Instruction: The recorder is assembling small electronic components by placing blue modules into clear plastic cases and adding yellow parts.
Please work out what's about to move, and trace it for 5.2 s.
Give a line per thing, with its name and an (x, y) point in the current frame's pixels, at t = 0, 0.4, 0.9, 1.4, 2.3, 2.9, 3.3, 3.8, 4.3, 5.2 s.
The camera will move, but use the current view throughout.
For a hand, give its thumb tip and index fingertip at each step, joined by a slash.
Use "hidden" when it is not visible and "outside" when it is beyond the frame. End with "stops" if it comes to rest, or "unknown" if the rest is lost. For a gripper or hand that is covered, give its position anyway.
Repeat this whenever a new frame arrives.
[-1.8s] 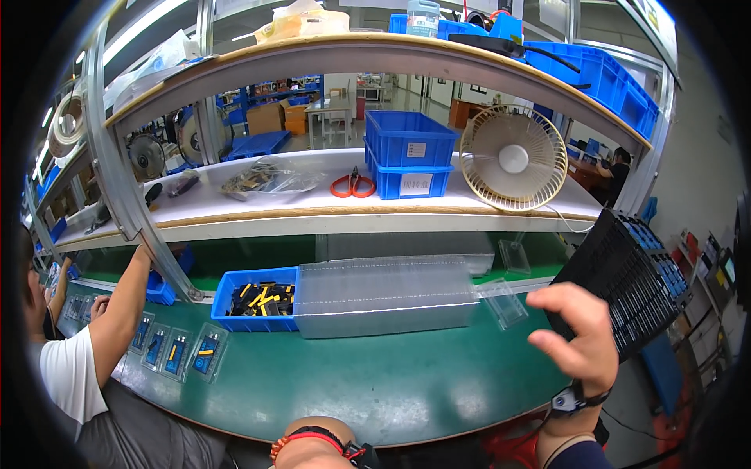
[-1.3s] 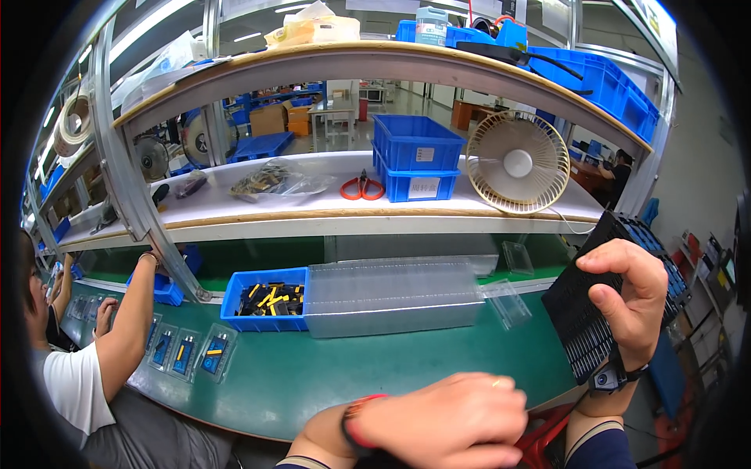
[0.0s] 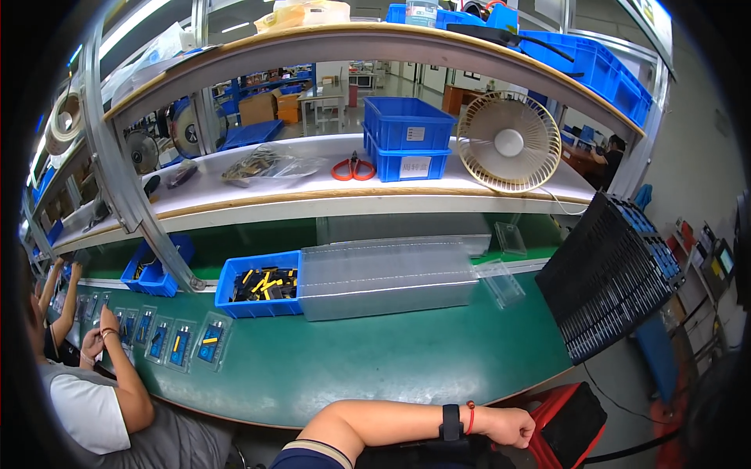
left hand: (524, 447)/(519, 443) (524, 441)/(518, 437) (523, 438)/(517, 435) (543, 412)/(537, 408) (473, 408)/(408, 394) (481, 416)/(415, 397) (467, 415)/(411, 399) (474, 417)/(428, 401) (473, 417)/(421, 402) (483, 407)/(443, 398)
right hand: outside outside outside (571, 357)/(573, 330) (433, 382)/(439, 340) (431, 386)/(434, 349) (431, 383)/(436, 350) (428, 379)/(440, 349) stops

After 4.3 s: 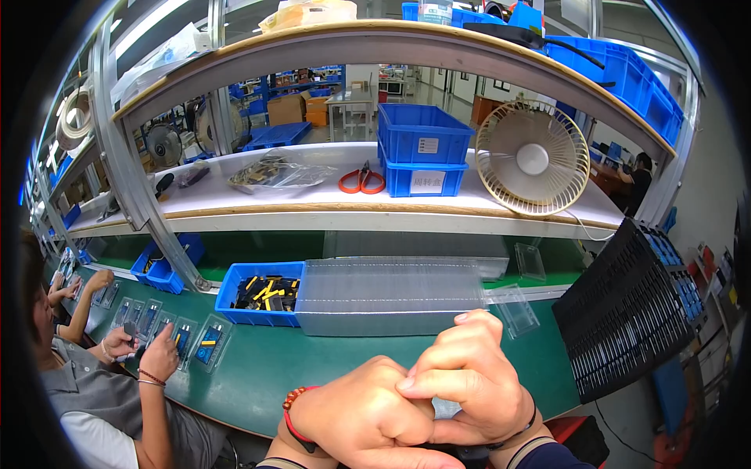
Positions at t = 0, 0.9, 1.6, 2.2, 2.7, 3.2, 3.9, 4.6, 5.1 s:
left hand: outside/(391, 451) (460, 465)/(417, 450) (470, 462)/(427, 448) (462, 464)/(413, 448) (476, 466)/(438, 452) (461, 458)/(395, 438) (457, 461)/(403, 441) (458, 461)/(404, 444) outside/(457, 450)
right hand: (405, 425)/(418, 396) (410, 425)/(423, 397) (402, 419)/(428, 397) (408, 426)/(429, 403) (413, 417)/(395, 375) (408, 427)/(421, 398) (412, 433)/(439, 410) unknown

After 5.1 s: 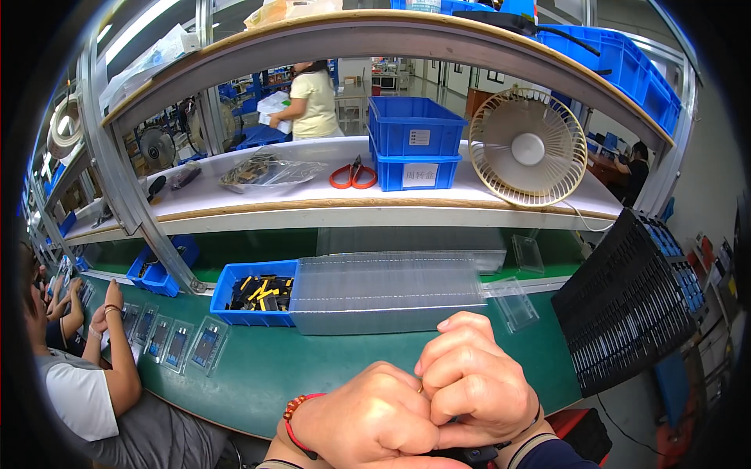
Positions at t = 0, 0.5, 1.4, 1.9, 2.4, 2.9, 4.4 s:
left hand: outside/(454, 454) outside/(470, 449) outside/(460, 460) (446, 468)/(403, 455) outside outside/(393, 458) outside

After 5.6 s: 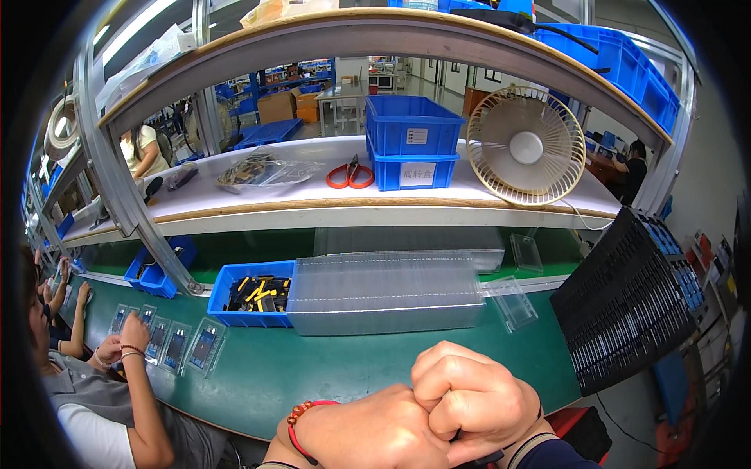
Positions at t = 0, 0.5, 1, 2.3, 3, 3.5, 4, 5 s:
left hand: outside outside outside outside outside outside outside (438, 405)/(429, 378)
right hand: (407, 452)/(441, 430) (406, 453)/(442, 429) (405, 456)/(442, 429) (409, 460)/(444, 430) outside/(457, 435) outside/(455, 435) outside/(452, 434) (467, 268)/(481, 264)

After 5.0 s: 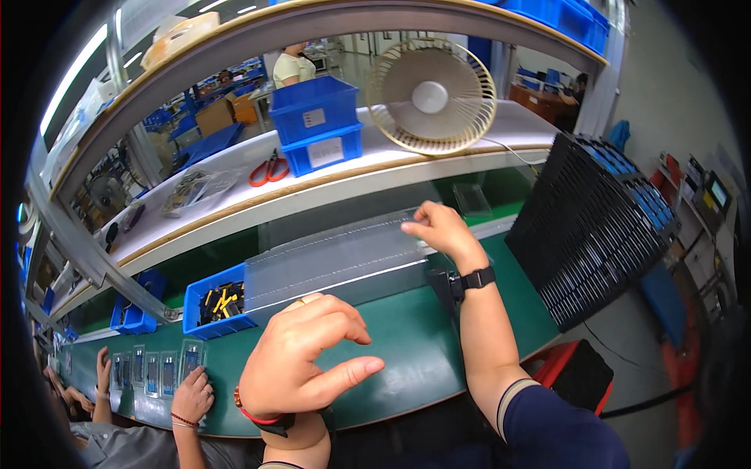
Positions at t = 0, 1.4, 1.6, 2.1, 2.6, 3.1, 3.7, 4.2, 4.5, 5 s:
clear plastic case: hidden hidden hidden hidden hidden (427, 257) (437, 255) (451, 238) (421, 309) (418, 328)
left hand: (374, 370)/(358, 345) (566, 459)/(575, 451) (550, 442)/(565, 431) (449, 346)/(450, 345) (367, 312)/(370, 316) (378, 318)/(380, 322) (379, 319)/(379, 323) (379, 318)/(380, 323) (396, 323)/(397, 326) (369, 349)/(372, 353)
right hand: (405, 228)/(421, 221) (555, 457)/(548, 456) (590, 451)/(582, 461) (621, 355)/(613, 367) (426, 278)/(434, 266) (444, 243)/(444, 254) (435, 277)/(459, 235) (442, 265)/(469, 220) (415, 337)/(436, 286) (415, 355)/(436, 311)

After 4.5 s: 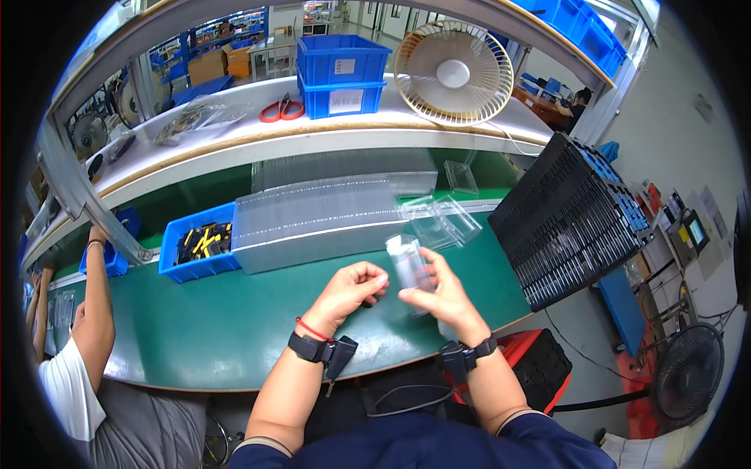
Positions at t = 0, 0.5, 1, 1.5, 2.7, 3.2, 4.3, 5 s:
clear plastic case: (411, 266) (404, 289) (443, 294) stops
clear plastic case: hidden (373, 318) (368, 324) (411, 310) stops
clear plastic case: hidden (368, 327) (351, 337) (340, 333) (382, 313) (370, 312) stops
clear plastic case: hidden (368, 323) (350, 334) (326, 334) (330, 322) stops
clear plastic case: (422, 212) (422, 212) (422, 212) (422, 212) (448, 208) (476, 277) stops
clear plastic case: (435, 232) (435, 232) (435, 232) (435, 232) (435, 232) (435, 232) (505, 233) (498, 270)
left hand: (384, 277)/(383, 282) (356, 301)/(357, 305) (342, 314)/(346, 318) (320, 325)/(324, 326) (411, 362)/(406, 337) (387, 359)/(390, 336) (358, 361)/(346, 334) (333, 363)/(320, 339)
right hand: (402, 293)/(424, 248) (400, 311)/(421, 272) (367, 324)/(382, 289) (333, 333)/(346, 296) (444, 237)/(462, 210) (469, 298)/(483, 277) (501, 263)/(512, 233) (558, 267)/(570, 255)

